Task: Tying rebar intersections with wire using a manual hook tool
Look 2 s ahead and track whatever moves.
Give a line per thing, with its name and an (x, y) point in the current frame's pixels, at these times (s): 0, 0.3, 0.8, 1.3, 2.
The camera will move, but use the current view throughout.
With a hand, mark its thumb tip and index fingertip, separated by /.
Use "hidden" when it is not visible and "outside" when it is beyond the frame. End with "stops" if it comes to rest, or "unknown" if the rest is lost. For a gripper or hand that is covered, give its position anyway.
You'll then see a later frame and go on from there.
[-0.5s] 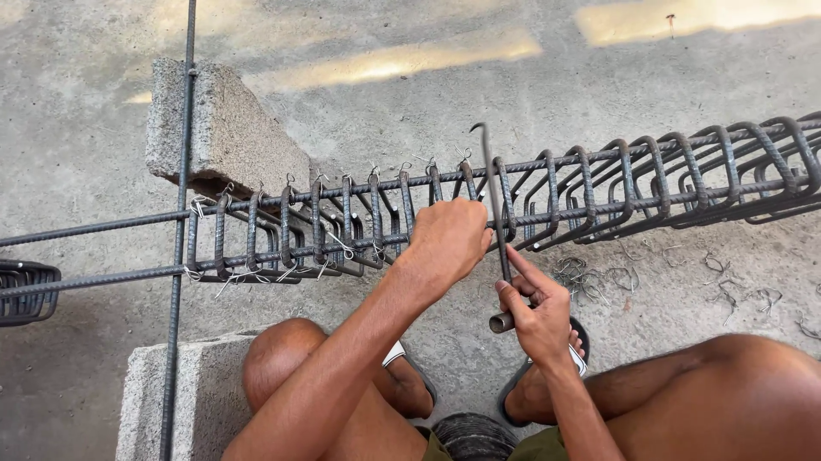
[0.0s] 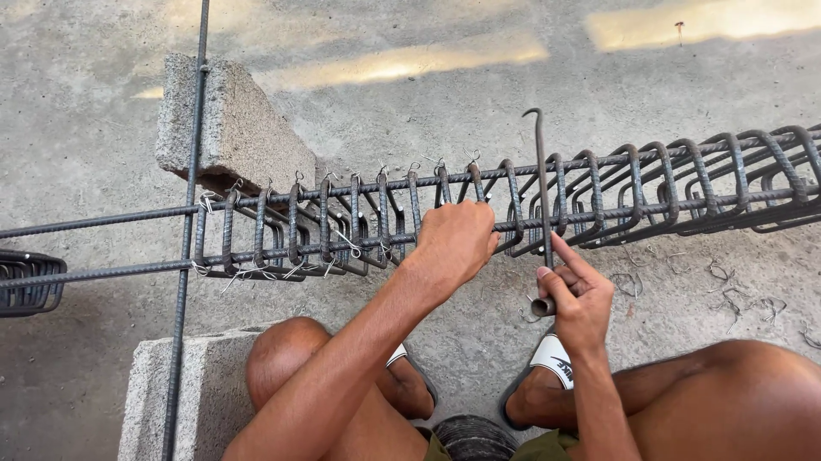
metal rebar tying hook tool: (545, 215) (534, 221) stops
right hand: (542, 271)/(551, 233) (540, 276)/(545, 239) (536, 280)/(542, 241) (532, 278)/(538, 241) (526, 282)/(534, 244)

